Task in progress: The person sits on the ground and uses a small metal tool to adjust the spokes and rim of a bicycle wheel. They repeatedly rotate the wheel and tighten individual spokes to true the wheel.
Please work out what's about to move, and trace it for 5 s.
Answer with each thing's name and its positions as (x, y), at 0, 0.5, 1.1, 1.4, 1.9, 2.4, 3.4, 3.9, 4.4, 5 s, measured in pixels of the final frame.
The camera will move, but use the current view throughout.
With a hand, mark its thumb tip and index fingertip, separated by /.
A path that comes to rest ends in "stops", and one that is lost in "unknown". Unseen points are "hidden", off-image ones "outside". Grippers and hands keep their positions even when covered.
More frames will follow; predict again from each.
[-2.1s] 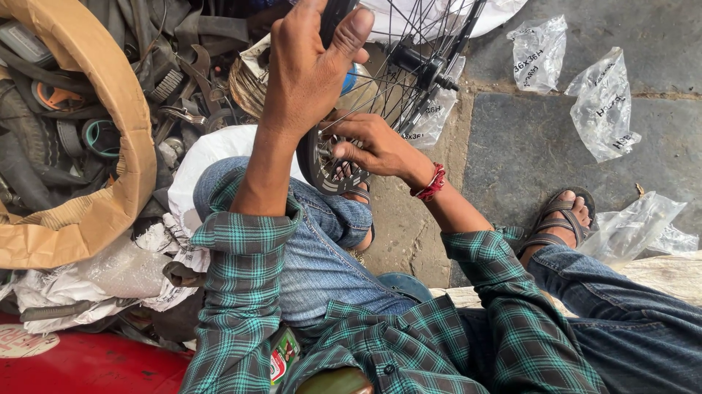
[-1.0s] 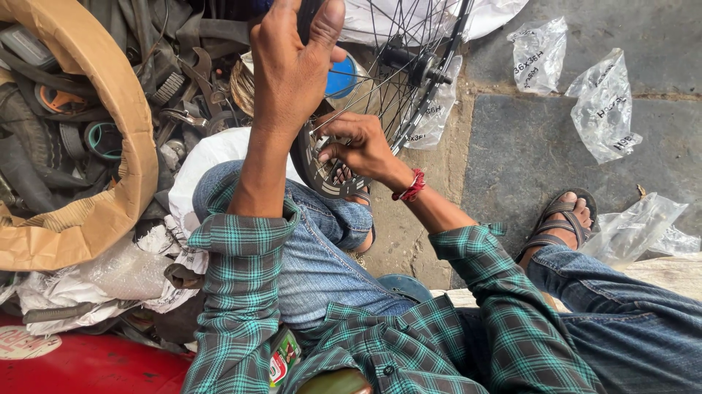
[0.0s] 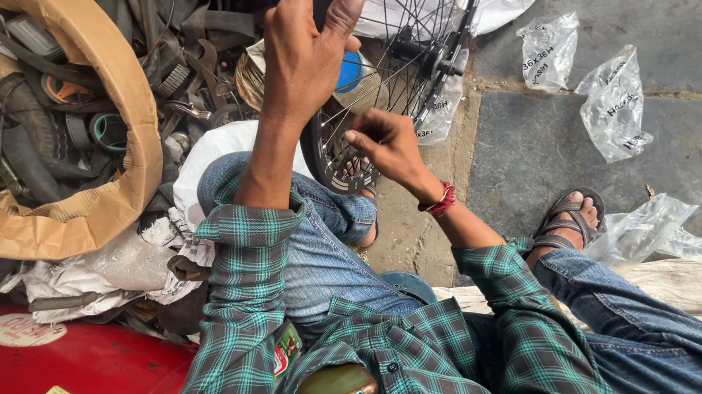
black spoked bicycle wheel: (403, 53) (401, 52) (397, 51) (396, 51) (393, 50) (400, 52) (398, 53) (398, 61) (413, 61) (416, 62)
round metal spoke key: (351, 140) (331, 160) (356, 132) (359, 135) (335, 150) (332, 152) (326, 149) (347, 105) (357, 75) (357, 73)
left hand: (353, 4)/outside (351, 6)/outside (349, 10)/outside (355, 12)/outside (348, 9)/(342, 12) (347, 13)/(342, 14) (335, 4)/(322, 11) (379, 40)/outside (374, 31)/outside (364, 32)/outside
right hand: (345, 134)/(351, 129) (328, 153)/(330, 155) (350, 127)/(355, 113) (342, 132)/(352, 126) (331, 145)/(341, 156) (325, 151)/(321, 132) (323, 164)/(317, 142) (350, 120)/(339, 101) (351, 90)/(347, 34) (347, 90)/(345, 33)

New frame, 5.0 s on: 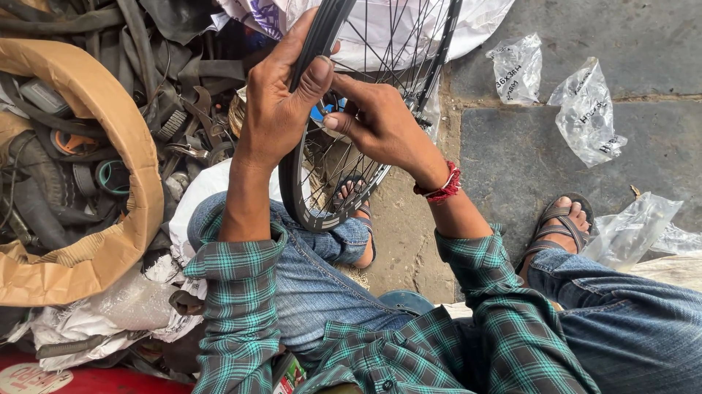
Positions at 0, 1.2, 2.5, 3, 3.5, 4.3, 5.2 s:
round metal spoke key: (330, 107) (327, 113) (316, 131) (318, 128) (315, 131) (332, 135) (316, 158)
right hand: (322, 123)/(316, 74) (317, 127)/(326, 81) (315, 145)/(303, 108) (312, 149)/(302, 102) (306, 148)/(310, 109) (335, 139)/(330, 132) (320, 170)/(311, 150)

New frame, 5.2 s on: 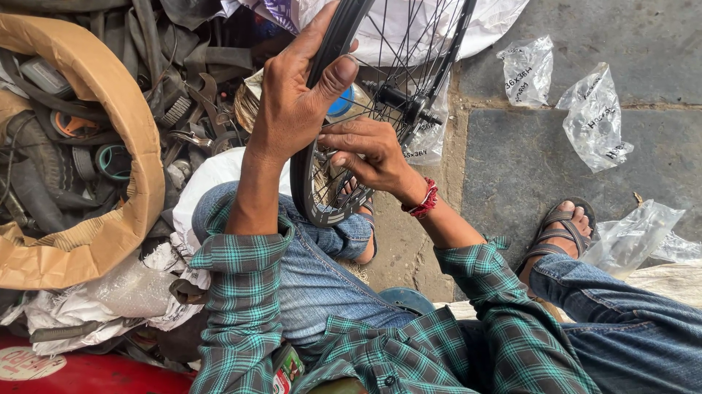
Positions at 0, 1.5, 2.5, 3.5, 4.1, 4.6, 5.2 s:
black spoked bicycle wheel: (389, 94) (394, 91) (382, 92) (368, 94) (369, 96) (357, 102) (382, 86)
round metal spoke key: (326, 152) (325, 146) (407, 93) (428, 187) (428, 187) (442, 172) (456, 157)
left hand: (351, 75)/(341, 4) (342, 61)/outside (348, 56)/(334, 1) (345, 54)/(331, 10) (346, 55)/(328, 19) (343, 68)/(337, 18) (340, 8)/outside
right hand: (329, 165)/(321, 143) (321, 162)/(317, 129) (413, 92)/(413, 84) (375, 153)/(381, 158) (365, 156)/(373, 175) (411, 175)/(418, 171) (458, 150)/(460, 154)

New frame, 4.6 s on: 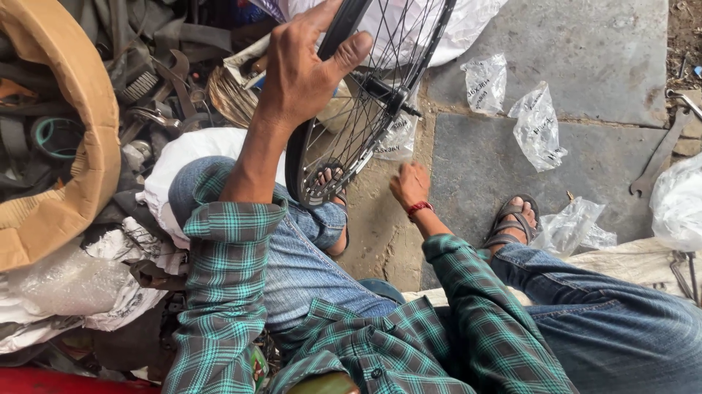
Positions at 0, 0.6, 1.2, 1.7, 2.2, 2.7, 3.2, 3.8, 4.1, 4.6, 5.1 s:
black spoked bicycle wheel: (375, 85) (398, 73) (407, 65) (404, 68) (403, 72) (404, 73) (403, 75) (407, 74) (401, 73) (404, 71) (398, 68)
round metal spoke key: (426, 171) (437, 159) (390, 85) (357, 96) (336, 92) (337, 92) (341, 94) (351, 91) (364, 109) (324, 112) (325, 112)
left hand: (371, 49)/(361, 6) outside (374, 3)/outside (382, 12)/outside (384, 4)/outside (385, 7)/outside (385, 5)/outside (403, 15)/outside (385, 2)/outside (382, 9)/outside outside
right hand: (395, 174)/(401, 171) (439, 153)/(440, 157) (382, 108)/(390, 59) (342, 116)/(360, 69) (326, 113)/(331, 71) (323, 118)/(332, 70) (325, 123)/(331, 73) (336, 108)/(356, 92) (340, 121)/(361, 92) (326, 131)/(318, 96) (319, 130)/(316, 93)

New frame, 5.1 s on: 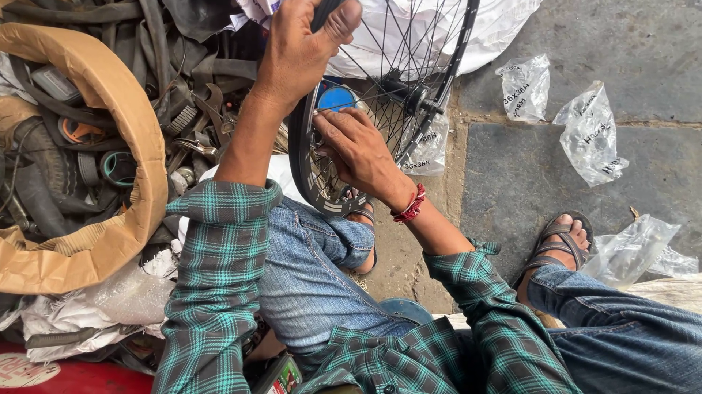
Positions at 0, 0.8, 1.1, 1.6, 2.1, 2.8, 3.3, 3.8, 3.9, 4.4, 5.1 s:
black spoked bicycle wheel: (392, 85) (401, 87) (406, 90) (409, 97) (407, 95) (401, 91) (394, 89) (394, 89) (394, 88) (393, 90) (402, 85)
round metal spoke key: (319, 135) (328, 137) (326, 140) (320, 137) (317, 137) (336, 123) (312, 150) (313, 151) (314, 152) (317, 153) (319, 151)
left hand: (353, 17)/(356, 8) (369, 14)/(370, 13) (372, 32)/(377, 11) (377, 55)/(380, 20) (380, 52)/(376, 31) (365, 45)/(364, 25) (358, 38)/(355, 24) (359, 34)/(362, 20) (358, 34)/(363, 19) (356, 37)/(368, 15) (378, 40)/(377, 22)
right hand: (323, 149)/(315, 115) (330, 137)/(332, 117) (330, 150)/(324, 135) (317, 154)/(312, 128) (308, 142)/(319, 124) (346, 133)/(342, 126) (331, 160)/(320, 154) (315, 169)/(317, 157) (313, 169)/(317, 153) (317, 167)/(312, 139) (330, 161)/(325, 146)

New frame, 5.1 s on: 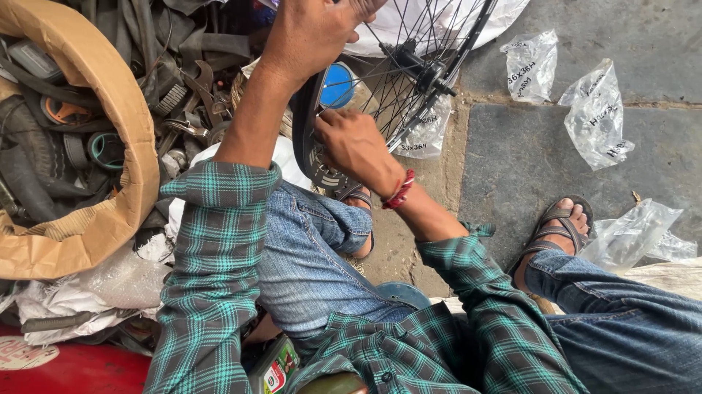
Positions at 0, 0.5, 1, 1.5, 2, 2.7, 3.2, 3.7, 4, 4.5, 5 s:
black spoked bicycle wheel: (404, 61) (413, 67) (408, 67) (406, 66) (420, 75) (403, 72) (394, 79) (395, 80) (393, 80) (402, 80) (403, 78)
round metal spoke key: (315, 134) (317, 132) (312, 133) (302, 131) (336, 80) (347, 79) (322, 96) (326, 90) (325, 90) (331, 93) (334, 99)
left hand: (377, 11)/outside (385, 30)/(360, 13) (379, 32)/(349, 27) (365, 35)/(357, 7) (383, 43)/outside (378, 8)/outside (376, 7)/outside (375, 4)/outside (374, 0)/outside (385, 19)/outside (395, 17)/outside
right hand: (327, 144)/(322, 128) (314, 152)/(312, 120) (310, 151)/(305, 112) (300, 147)/(299, 117) (326, 87)/(328, 68) (349, 92)/(351, 80) (325, 108)/(326, 95) (318, 107)/(335, 55) (317, 103)/(335, 63) (321, 104)/(344, 83) (329, 101)/(330, 78)

